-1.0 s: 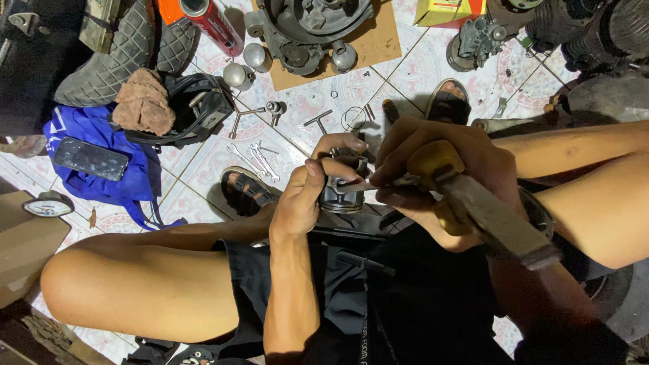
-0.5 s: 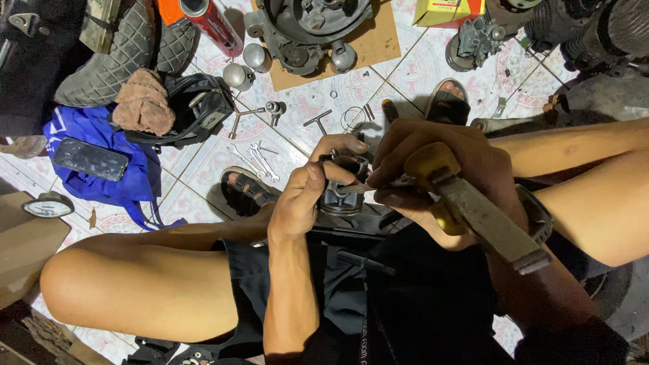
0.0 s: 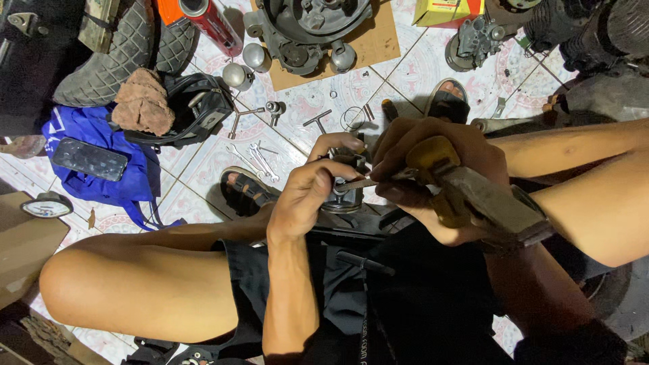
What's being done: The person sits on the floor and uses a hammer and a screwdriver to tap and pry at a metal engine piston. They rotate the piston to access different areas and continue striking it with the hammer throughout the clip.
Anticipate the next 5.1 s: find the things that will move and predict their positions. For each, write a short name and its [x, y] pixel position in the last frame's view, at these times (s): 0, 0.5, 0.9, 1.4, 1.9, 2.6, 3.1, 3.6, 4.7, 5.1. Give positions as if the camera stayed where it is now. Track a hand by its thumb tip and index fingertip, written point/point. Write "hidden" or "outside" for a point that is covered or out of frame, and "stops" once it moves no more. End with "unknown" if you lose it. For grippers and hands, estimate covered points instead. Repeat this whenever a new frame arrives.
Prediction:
metal engine piston: [344, 187] [345, 184] [342, 174] [342, 183] [343, 189] [341, 185] [300, 147] [304, 118] [295, 108] [287, 112]
long-nose pliers with yellow-green handles: [431, 180] [426, 184] [431, 146] [441, 179] [464, 191] [506, 155] [465, 40] [414, 97] [412, 68] [412, 68]
left hand: [325, 175]/[358, 181] [338, 176]/[352, 177] [339, 167]/[352, 170] [312, 162]/[357, 164] [301, 171]/[357, 184] [319, 172]/[342, 146] [302, 141]/[249, 106] [321, 117]/[289, 93] [311, 111]/[274, 91] [304, 113]/[268, 99]
right hand: [373, 192]/[383, 168] [385, 203]/[386, 165] [439, 179]/[420, 102] [375, 189]/[392, 159] [388, 210]/[404, 185] [461, 160]/[487, 136] [439, 38]/[443, 45] [413, 91]/[410, 96] [396, 73]/[410, 69] [363, 116]/[365, 106]

